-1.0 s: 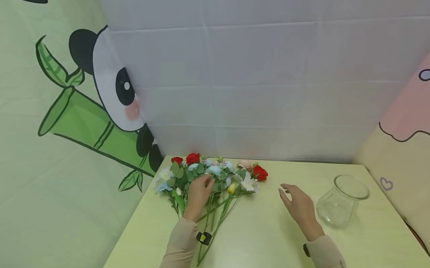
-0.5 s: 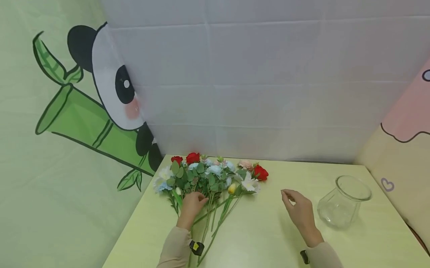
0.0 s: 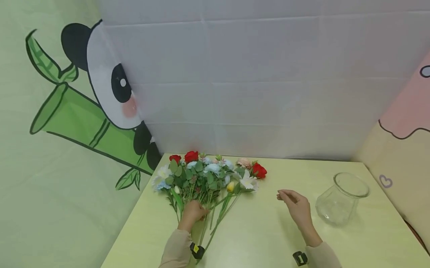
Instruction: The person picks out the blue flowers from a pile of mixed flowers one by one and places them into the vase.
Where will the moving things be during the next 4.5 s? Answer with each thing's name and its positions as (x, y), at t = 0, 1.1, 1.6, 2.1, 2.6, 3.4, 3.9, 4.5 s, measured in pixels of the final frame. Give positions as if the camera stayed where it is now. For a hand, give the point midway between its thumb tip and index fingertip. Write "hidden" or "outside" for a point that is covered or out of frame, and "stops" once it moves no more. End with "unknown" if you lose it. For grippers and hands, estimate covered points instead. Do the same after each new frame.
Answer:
light blue peony stem: (214, 176) (215, 173) (220, 159) (219, 153) (218, 151) (242, 164) (265, 174) (286, 184)
left hand: (202, 214) (202, 214) (205, 201) (208, 196) (213, 195) (228, 199) (238, 205) (247, 210)
right hand: (272, 191) (272, 198) (272, 200) (268, 200) (264, 198) (263, 185) (267, 182) (275, 188)

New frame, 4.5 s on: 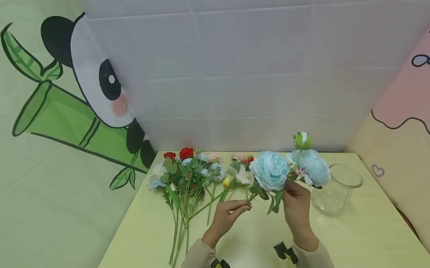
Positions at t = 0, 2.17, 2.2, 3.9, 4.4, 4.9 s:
light blue peony stem: (280, 177) hidden hidden (370, 174) (369, 171) (367, 171)
left hand: (243, 204) (237, 227) (237, 227) (239, 233) stops

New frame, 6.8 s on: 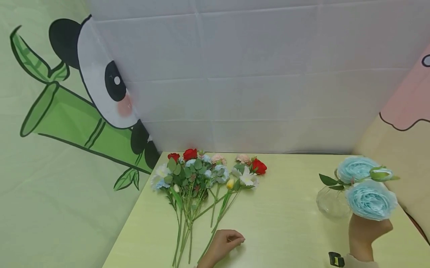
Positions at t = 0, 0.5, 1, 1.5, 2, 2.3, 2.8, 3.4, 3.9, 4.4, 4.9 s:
light blue peony stem: (193, 170) (193, 170) (193, 170) (193, 170) (193, 170) (193, 170) (193, 170) (193, 167) (194, 157) (198, 149) (206, 145)
left hand: (238, 238) (238, 238) (234, 238) (223, 228) (204, 216) (191, 212) (182, 217) (183, 214) (186, 210) (191, 207) (197, 208)

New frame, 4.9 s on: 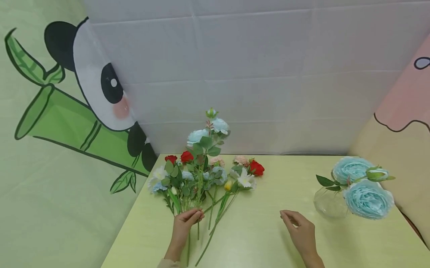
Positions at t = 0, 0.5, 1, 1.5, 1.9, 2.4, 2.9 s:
light blue peony stem: (204, 147) (222, 156) (252, 171) (261, 181) (272, 189) (286, 194) (287, 197)
left hand: (195, 210) (206, 217) (218, 224) (224, 232) (229, 236) (237, 237) (235, 234)
right hand: (274, 212) (275, 213) (271, 206) (265, 204) (272, 202) (275, 205) (274, 209)

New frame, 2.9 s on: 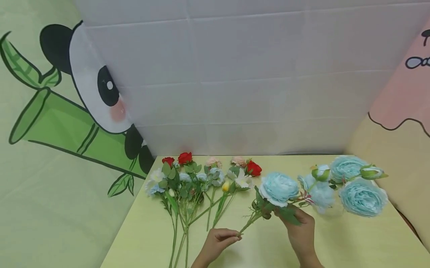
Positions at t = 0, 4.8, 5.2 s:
left hand: (233, 235) (223, 238) (222, 239)

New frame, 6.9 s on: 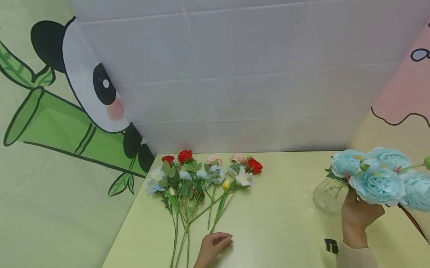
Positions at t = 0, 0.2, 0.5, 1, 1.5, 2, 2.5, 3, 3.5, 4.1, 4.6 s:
light blue peony stem: (188, 182) (188, 182) (188, 182) (188, 182) (188, 182) (188, 182) (188, 182) (188, 182) (189, 182) (197, 166) (208, 165)
left hand: (225, 236) (225, 236) (224, 238) (225, 237) (225, 238) (211, 230) (185, 214) (184, 215) (186, 215) (184, 206) (197, 211)
right hand: (352, 180) (353, 177) (340, 189) (324, 204) (315, 214) (310, 217) (307, 219) (305, 221) (304, 220) (304, 222) (301, 221)

